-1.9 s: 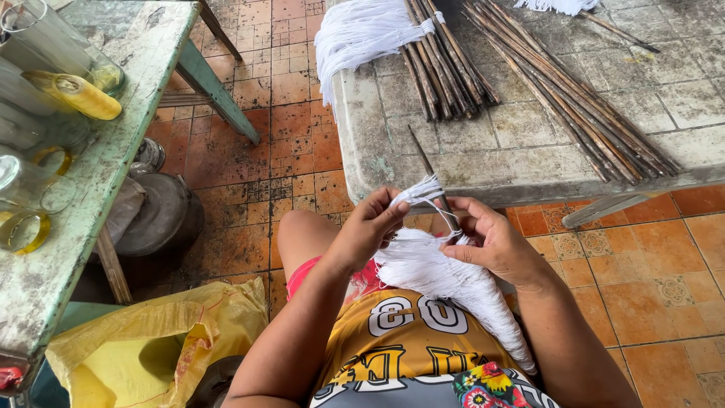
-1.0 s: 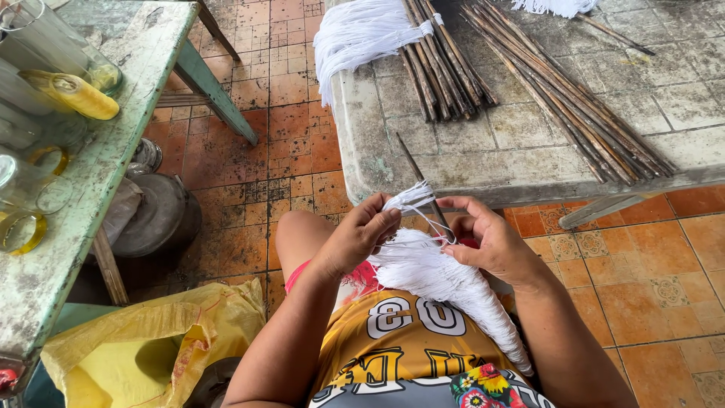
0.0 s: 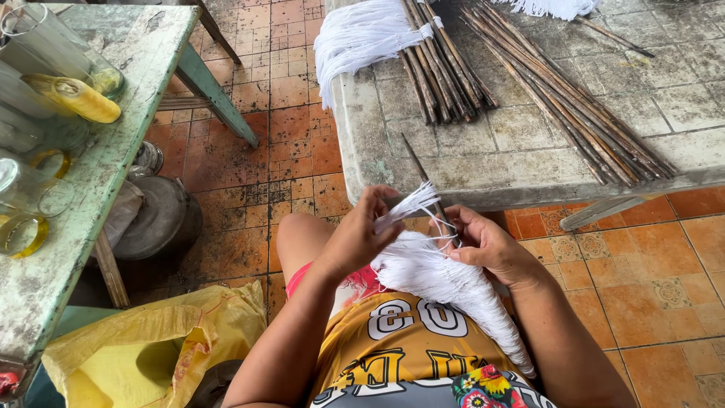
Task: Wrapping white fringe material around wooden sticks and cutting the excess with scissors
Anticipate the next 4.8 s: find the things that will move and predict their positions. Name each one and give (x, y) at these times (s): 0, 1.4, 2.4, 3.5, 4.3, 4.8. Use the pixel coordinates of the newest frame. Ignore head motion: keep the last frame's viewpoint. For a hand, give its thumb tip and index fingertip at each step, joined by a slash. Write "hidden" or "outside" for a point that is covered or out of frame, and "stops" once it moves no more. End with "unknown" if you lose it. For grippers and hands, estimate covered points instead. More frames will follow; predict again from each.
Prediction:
small bunch of white strands: (408, 206) (421, 216) (407, 216) (409, 216) (425, 203) (424, 203)
left hand: (402, 226)/(393, 194) (217, 295)/(215, 299) (417, 260)/(398, 274) (403, 162)/(430, 191) (415, 203)/(413, 205) (412, 202)/(412, 205)
right hand: (451, 259)/(437, 222) (449, 244)/(437, 211) (431, 228)/(418, 207) (418, 230)/(423, 198) (430, 206)/(430, 213) (432, 203)/(431, 208)

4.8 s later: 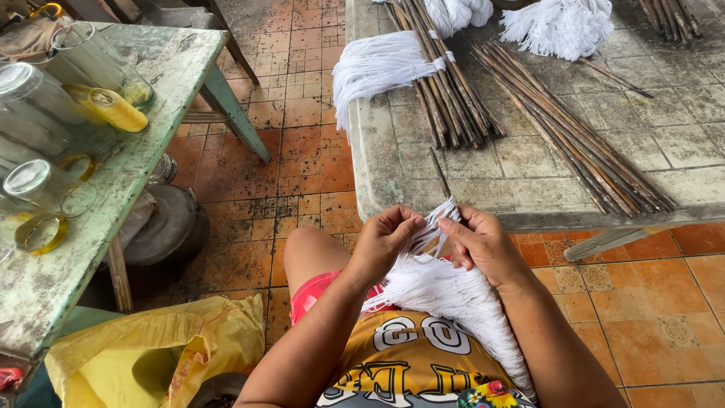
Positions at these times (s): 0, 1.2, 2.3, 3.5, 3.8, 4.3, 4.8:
left hand: (422, 220)/(423, 224) (428, 223)/(424, 227) (412, 201)/(413, 207) (426, 209)/(421, 221) (427, 220)/(420, 231) stops

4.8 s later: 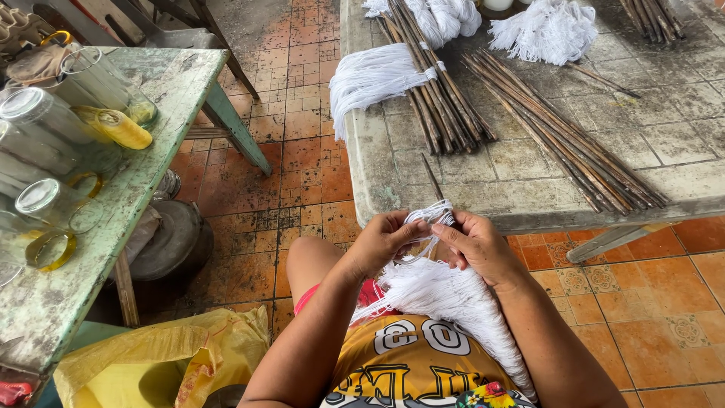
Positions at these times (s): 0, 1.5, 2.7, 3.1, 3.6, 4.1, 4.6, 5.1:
wooden stick loaded with white fringe: (462, 295) (463, 295) (475, 293) (471, 289) (464, 290) (480, 290) (457, 291) (463, 294)
thin wooden stick: hidden hidden hidden hidden (535, 147) (503, 29) (224, 97) (259, 98)
small bunch of white strands: (427, 216) (429, 220) (431, 217) (417, 208) (366, 194) (409, 198) (391, 204) (402, 223)
left hand: (427, 224)/(420, 234) (437, 241)/(427, 243) (398, 226)/(405, 217) (519, 100)/(525, 101) (541, 144)/(543, 144) (542, 51)/(557, 45) (238, 94)/(283, 71) (202, 60)/(208, 49)
right hand: (436, 228)/(439, 235) (440, 234)/(440, 234) (474, 230)/(457, 194) (461, 221)/(444, 190) (457, 224)/(453, 208) (470, 215)/(445, 183) (457, 213)/(422, 197) (462, 209)/(418, 197)

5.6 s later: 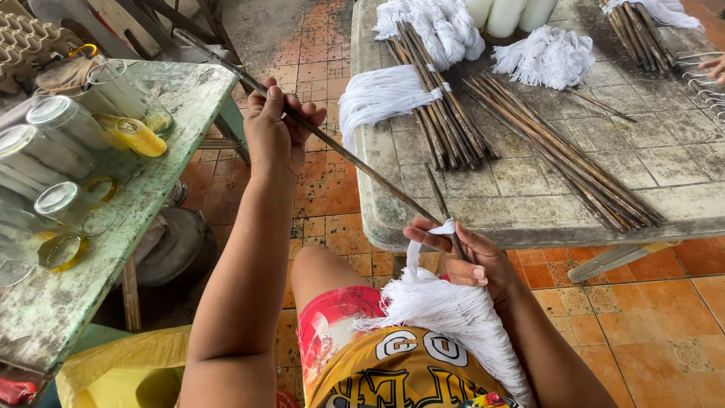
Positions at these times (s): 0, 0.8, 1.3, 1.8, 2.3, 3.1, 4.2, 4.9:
wooden stick loaded with white fringe: (462, 315) (457, 288) (464, 248) (471, 242) (449, 253) (460, 210) (450, 195) (451, 204)
thin wooden stick: (315, 130) (415, 237) (221, 19) (439, 104) hidden hidden hidden hidden
small bunch of white strands: (417, 244) (436, 220) (256, 76) (397, 67) hidden hidden hidden hidden
left hand: (270, 88)/(274, 83) (385, 284)/(401, 259) (238, 61)/(214, 20) (448, 100)/(432, 81) (411, 153)/(423, 182) (375, 121)/(401, 146) (411, 94)/(424, 101) (420, 113)/(439, 122)
right hand: (456, 226)/(416, 222) (461, 194)/(425, 196) (471, 180)/(451, 163) (476, 177)/(463, 170) (425, 192)/(428, 195) (521, 239)/(549, 241) (467, 136)/(468, 141) (495, 176)/(498, 181)

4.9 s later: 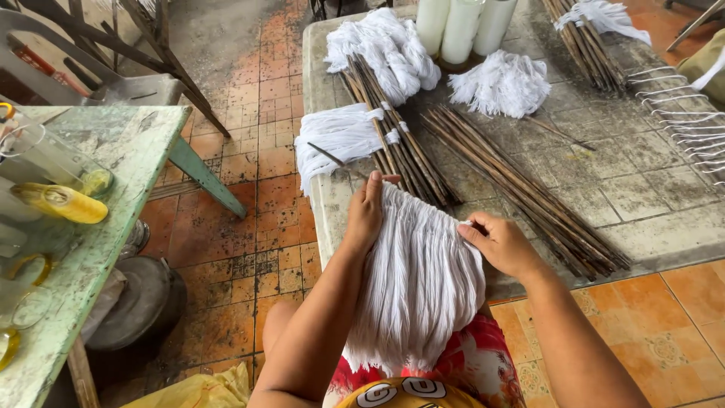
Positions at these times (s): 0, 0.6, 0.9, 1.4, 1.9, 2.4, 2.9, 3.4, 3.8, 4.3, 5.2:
wooden stick loaded with white fringe: (419, 263) (418, 254) (419, 246) (419, 247) (419, 249) (419, 254) (422, 250) (413, 257) (411, 252) (408, 252) (404, 257)
left hand: (376, 170)/(399, 174) (368, 173)/(390, 166) (376, 172)/(392, 169) (375, 175)/(394, 171) (370, 170)/(394, 162) (390, 185)/(396, 162) (390, 291)/(385, 276) (330, 254)/(329, 256) (376, 193)/(372, 192) (375, 195)/(372, 195) (313, 174)/(295, 163)
right hand: (462, 228)/(467, 230) (365, 199)/(385, 192) (371, 191)/(382, 190) (379, 197)/(377, 184) (379, 182)/(384, 188) (386, 192)/(391, 188) (386, 183)/(394, 190) (387, 173)/(383, 181) (389, 196)/(387, 187) (386, 190)/(387, 184) (385, 191)/(387, 182)

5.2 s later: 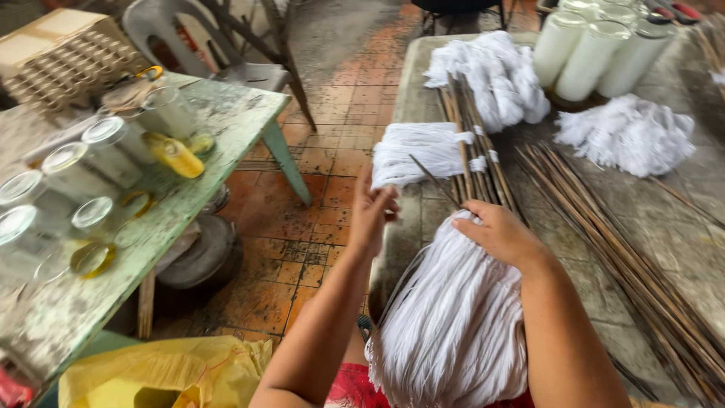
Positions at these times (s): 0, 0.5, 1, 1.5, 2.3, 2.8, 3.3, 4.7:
left hand: (387, 185)/(372, 170) (436, 222)/(439, 210) (438, 216)/(436, 205) (448, 215)/(447, 208) (436, 215)/(437, 216) (447, 222)/(444, 222) (441, 221)/(443, 216) (439, 226)/(440, 223)

